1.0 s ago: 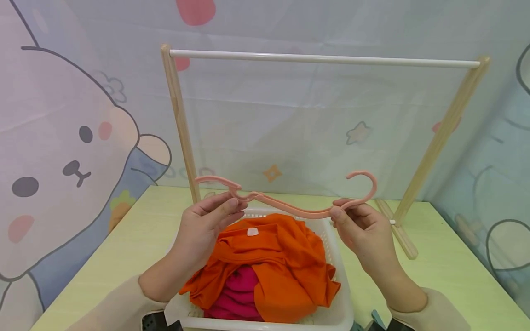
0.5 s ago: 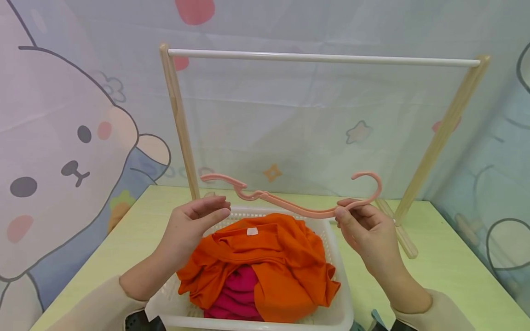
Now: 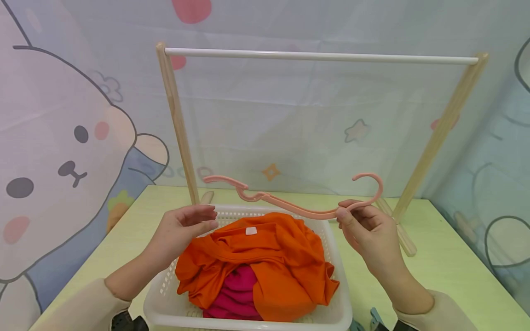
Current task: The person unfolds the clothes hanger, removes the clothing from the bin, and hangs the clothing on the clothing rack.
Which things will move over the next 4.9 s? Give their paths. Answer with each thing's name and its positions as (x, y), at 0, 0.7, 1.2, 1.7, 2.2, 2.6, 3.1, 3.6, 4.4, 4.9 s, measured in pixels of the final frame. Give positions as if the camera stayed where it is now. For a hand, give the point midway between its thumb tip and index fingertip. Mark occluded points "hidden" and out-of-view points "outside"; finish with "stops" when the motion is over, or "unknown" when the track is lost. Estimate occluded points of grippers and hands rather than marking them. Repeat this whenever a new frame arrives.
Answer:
pink folding hanger: (335, 213) (333, 216) (334, 216) (334, 216) (334, 217) (334, 217) (335, 219) (333, 222) stops
left hand: (219, 212) (214, 223) (215, 232) (211, 236) (213, 242) (214, 233) (212, 222) (211, 209) (213, 203) (222, 214)
right hand: (332, 208) (331, 210) (332, 210) (333, 212) (333, 212) (333, 211) (332, 214) (330, 216) (331, 218) (327, 221)

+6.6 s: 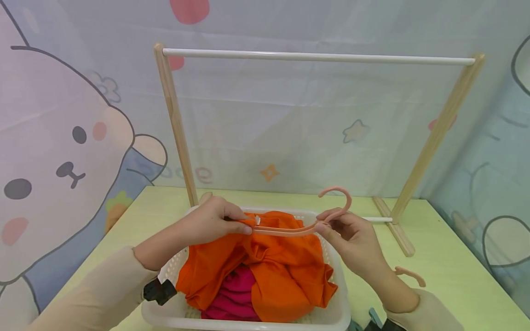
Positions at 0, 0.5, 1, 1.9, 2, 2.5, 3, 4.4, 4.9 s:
pink folding hanger: (315, 226) (309, 226) (306, 225) (303, 224) (303, 223) (301, 221) (301, 218) (286, 161) (285, 156)
orange T-shirt: (263, 257) (265, 257) (267, 257) (267, 258) (268, 258) (266, 258) (266, 257) (255, 232) (255, 228)
left hand: (250, 229) (263, 229) (277, 230) (293, 234) (292, 234) (291, 229) (297, 226) (283, 170) (282, 164)
right hand: (313, 222) (306, 221) (304, 224) (299, 223) (299, 223) (301, 221) (300, 220) (302, 217) (315, 208)

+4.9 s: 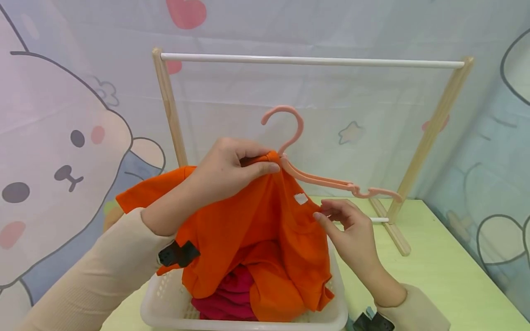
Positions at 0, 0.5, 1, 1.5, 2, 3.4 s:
pink folding hanger: (282, 157) (277, 163) (252, 167) (233, 180) (221, 183) (222, 185)
orange T-shirt: (253, 228) (253, 232) (247, 234) (249, 240) stops
left hand: (279, 165) (274, 172) (252, 177) (233, 189) (222, 193) (220, 193)
right hand: (312, 208) (312, 211) (313, 220) (323, 214) (335, 213) (336, 211)

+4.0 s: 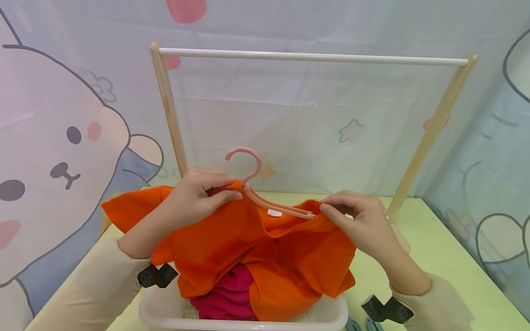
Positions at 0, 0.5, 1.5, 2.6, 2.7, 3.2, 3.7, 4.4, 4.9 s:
pink folding hanger: (246, 185) (258, 188) (270, 189) (264, 188) (264, 189) (270, 185) (284, 181) (298, 181) (299, 176)
orange T-shirt: (253, 244) (258, 246) (261, 248) (260, 251) (260, 251) (263, 252) (268, 252) (272, 253) (272, 249)
left hand: (243, 192) (255, 195) (266, 196) (262, 195) (262, 196) (255, 200) (245, 201) (226, 208) (224, 205)
right hand: (315, 205) (303, 205) (295, 201) (290, 217) (290, 217) (300, 213) (313, 209) (325, 209) (334, 209)

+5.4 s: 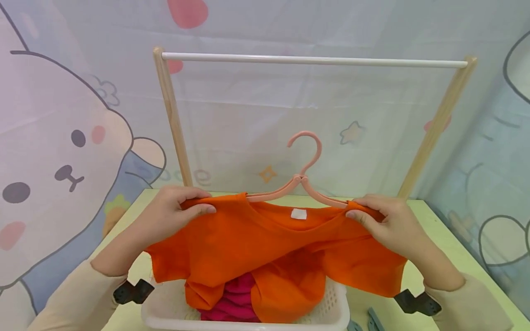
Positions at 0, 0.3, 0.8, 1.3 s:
pink folding hanger: (301, 177) (309, 165) (326, 132) (344, 93)
orange T-shirt: (275, 249) (281, 241) (298, 219) (310, 196)
left hand: (217, 206) (199, 209) (180, 228) (173, 245)
right hand: (340, 210) (349, 199) (362, 167) (373, 137)

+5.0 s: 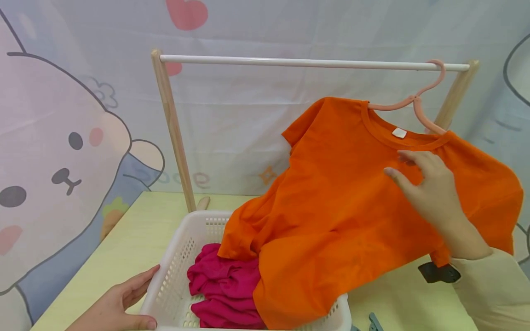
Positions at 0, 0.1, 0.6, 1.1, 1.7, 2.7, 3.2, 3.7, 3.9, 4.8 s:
orange T-shirt: (362, 200) (362, 200) (362, 200) (362, 200) (362, 199) (368, 192) (383, 180) (393, 176) (395, 176) (397, 185)
right hand: (381, 163) (369, 173) (326, 217) (311, 243) (311, 254) (329, 224) (353, 200) (377, 190) (384, 188) (390, 211)

